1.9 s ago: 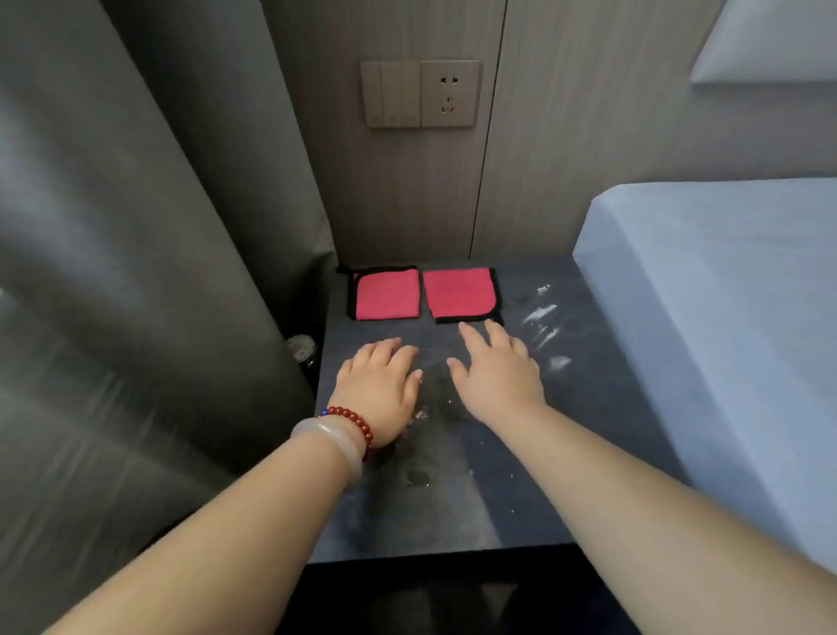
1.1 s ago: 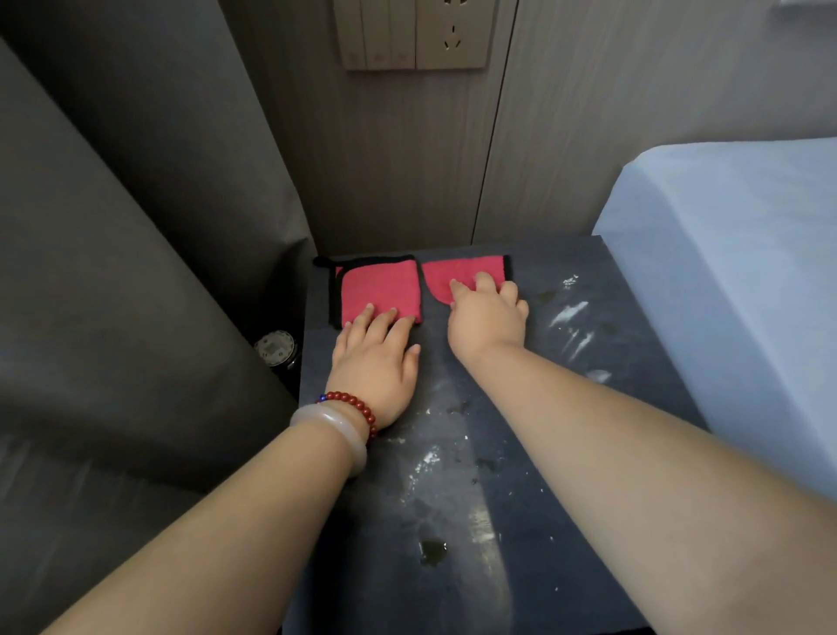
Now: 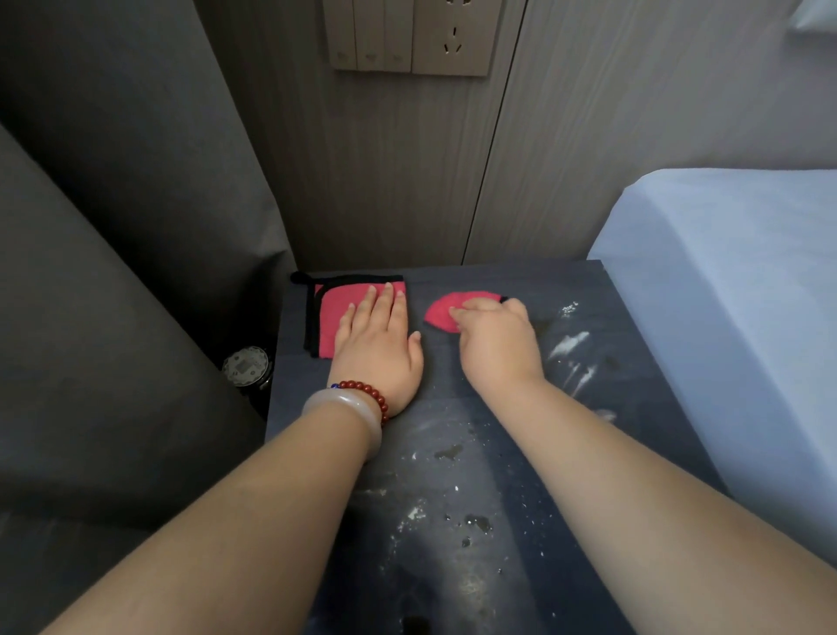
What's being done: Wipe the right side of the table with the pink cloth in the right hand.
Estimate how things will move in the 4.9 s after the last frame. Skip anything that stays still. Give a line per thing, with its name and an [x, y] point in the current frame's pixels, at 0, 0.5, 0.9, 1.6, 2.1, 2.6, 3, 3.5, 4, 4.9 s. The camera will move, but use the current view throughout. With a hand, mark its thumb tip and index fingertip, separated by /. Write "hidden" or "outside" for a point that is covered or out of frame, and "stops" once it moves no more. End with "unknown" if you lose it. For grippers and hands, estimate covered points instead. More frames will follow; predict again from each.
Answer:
pink cloth with black trim: [468, 314] [525, 284] [465, 299] [471, 299] [586, 296] [509, 291] [470, 289] [534, 277] [593, 318] [504, 379]
right hand: [466, 328]/[449, 311] [524, 307]/[515, 271] [473, 325]/[449, 282] [466, 325]/[453, 289] [598, 322]/[581, 282] [519, 321]/[497, 283] [485, 311]/[455, 280] [544, 299]/[519, 269] [598, 341]/[584, 305] [496, 432]/[479, 387]

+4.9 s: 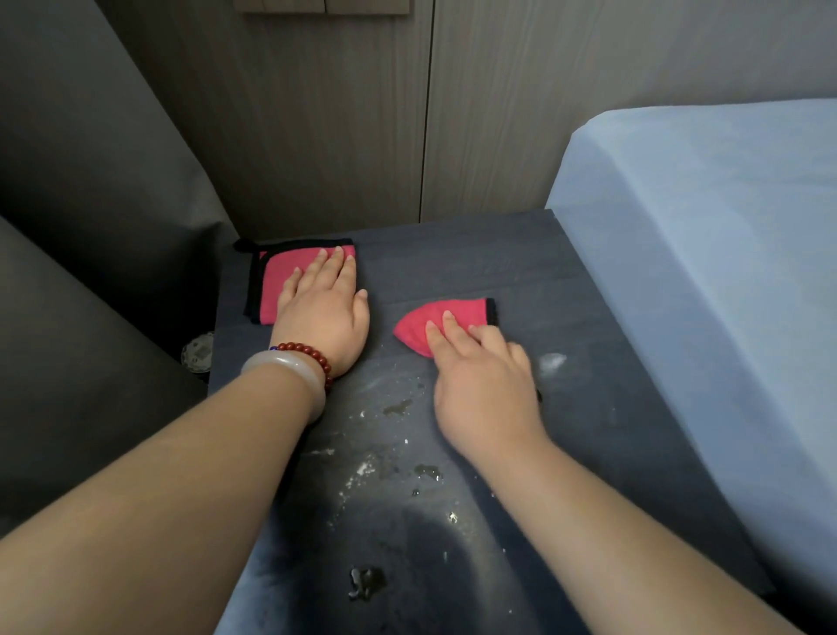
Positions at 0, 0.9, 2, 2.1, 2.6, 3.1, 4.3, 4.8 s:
pink cloth with black trim: [449, 329] [572, 314] [576, 277] [575, 299] [577, 312] [593, 366] [627, 413] [624, 455]
left hand: [359, 287]/[347, 249] [359, 286]/[348, 248] [359, 287]/[347, 251] [359, 287]/[347, 251] [342, 307]/[336, 278] [314, 454]/[304, 405] [314, 475]/[306, 420] [316, 486]/[307, 429]
right hand: [446, 384]/[429, 342] [558, 329]/[570, 308] [532, 289]/[558, 265] [529, 321]/[560, 288] [526, 332]/[556, 299] [538, 389]/[569, 350] [635, 446]/[615, 399] [624, 494]/[605, 433]

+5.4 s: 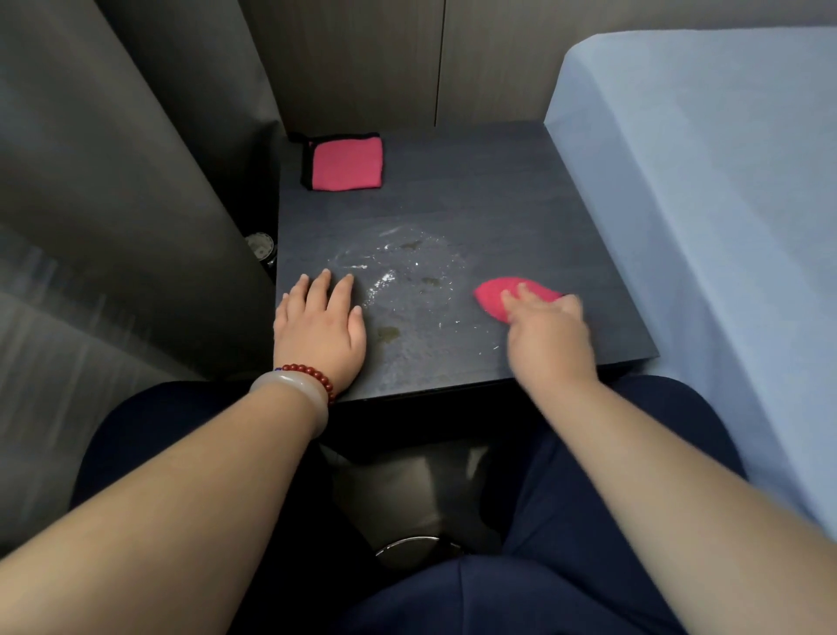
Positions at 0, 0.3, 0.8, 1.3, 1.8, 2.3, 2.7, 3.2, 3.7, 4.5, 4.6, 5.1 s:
pink cloth with black trim: [518, 300] [503, 304] [498, 312] [567, 296] [514, 282] [473, 259] [444, 249] [519, 238] [453, 223] [418, 189] [421, 173] [463, 174]
left hand: [354, 306]/[344, 274] [353, 306]/[345, 274] [354, 307]/[346, 275] [355, 306]/[347, 272] [355, 305]/[346, 271] [350, 255]/[345, 223] [362, 218]/[357, 190] [364, 194]/[356, 167] [361, 194]/[358, 166] [366, 181]/[357, 151] stops
right hand: [522, 318]/[511, 289] [503, 329]/[496, 290] [506, 350]/[492, 298] [570, 331]/[560, 289] [518, 318]/[508, 269] [475, 295]/[464, 242] [452, 280]/[438, 231] [516, 266]/[515, 224] [453, 250]/[444, 203] [422, 215]/[405, 169] [427, 199]/[411, 156] [464, 198]/[459, 155]

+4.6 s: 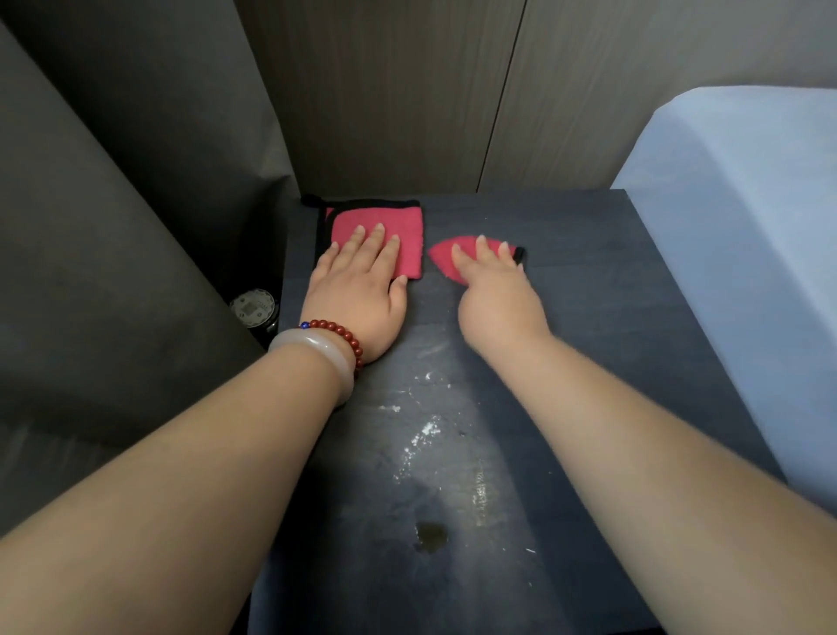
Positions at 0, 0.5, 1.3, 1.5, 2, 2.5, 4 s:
pink cloth with black trim: [473, 261] [529, 265] [462, 221] [469, 308] [482, 352] [471, 201] [488, 401]
left hand: [400, 271]/[391, 228] [400, 269]/[393, 227] [394, 270]/[388, 227] [394, 271]/[389, 227] [393, 272]/[390, 229] [394, 271]/[391, 229] [374, 395]/[364, 341]
right hand: [481, 296]/[461, 235] [530, 297]/[524, 238] [459, 255]/[445, 199] [470, 345]/[453, 276] [493, 386]/[459, 326] [468, 235]/[454, 183] [508, 445]/[465, 370]

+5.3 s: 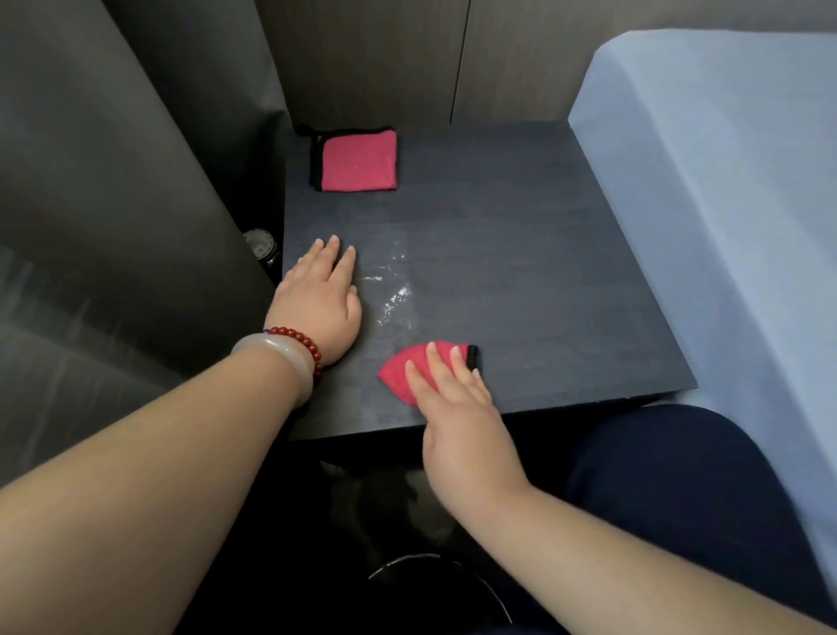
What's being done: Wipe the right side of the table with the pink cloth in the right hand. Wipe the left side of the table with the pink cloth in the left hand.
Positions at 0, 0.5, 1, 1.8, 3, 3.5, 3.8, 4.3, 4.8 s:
pink cloth with black trim: [428, 373] [438, 359] [494, 317] [402, 324] [353, 276] stops
pink cloth with black trim: [356, 160] [356, 160] [356, 160] [356, 160] [356, 160] [381, 155] [404, 152] [424, 146] [488, 161]
left hand: [349, 283]/[347, 242] [348, 282]/[346, 244] [347, 281]/[347, 245] [350, 280]/[348, 248] [390, 268]/[384, 225] [390, 267]/[384, 227] [391, 267]/[384, 227] [391, 266]/[384, 222] [389, 263]/[382, 221]
right hand: [437, 419]/[407, 358] [462, 397]/[430, 339] [502, 354]/[482, 300] [399, 335]/[381, 292] [410, 205]/[406, 168] [422, 170]/[409, 161] [414, 177]/[412, 157] [442, 152]/[427, 147] [467, 188]/[473, 159]

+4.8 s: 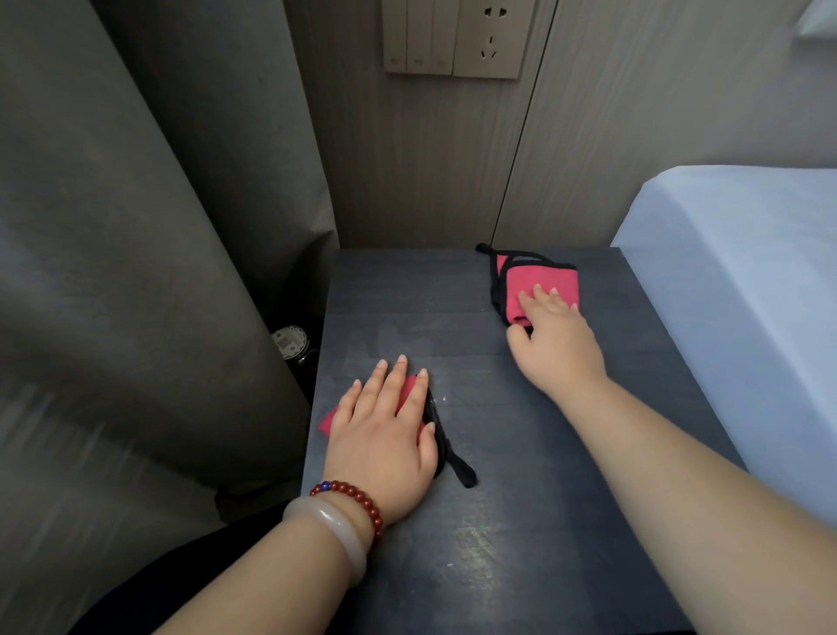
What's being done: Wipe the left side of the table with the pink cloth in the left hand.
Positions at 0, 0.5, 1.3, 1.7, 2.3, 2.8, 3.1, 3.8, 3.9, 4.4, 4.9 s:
pink cloth with black trim: [386, 420] [395, 390] [452, 313] [438, 309] [389, 297] [364, 264] [415, 348] [404, 349] [392, 306] [358, 288] [356, 306]
pink cloth with black trim: [538, 291] [564, 292] stops
left hand: [431, 417]/[425, 360] [440, 374]/[431, 347] [469, 324]/[479, 283] [477, 315]/[478, 282] [428, 298]/[427, 269] [402, 264]/[397, 242] [456, 364]/[463, 328] [435, 367]/[451, 334] [417, 322]/[431, 292] [384, 294]/[383, 268] [389, 311]/[385, 282]
right hand: [516, 322]/[522, 289] [528, 329]/[551, 296] [530, 326]/[555, 292] [536, 327]/[555, 294] stops

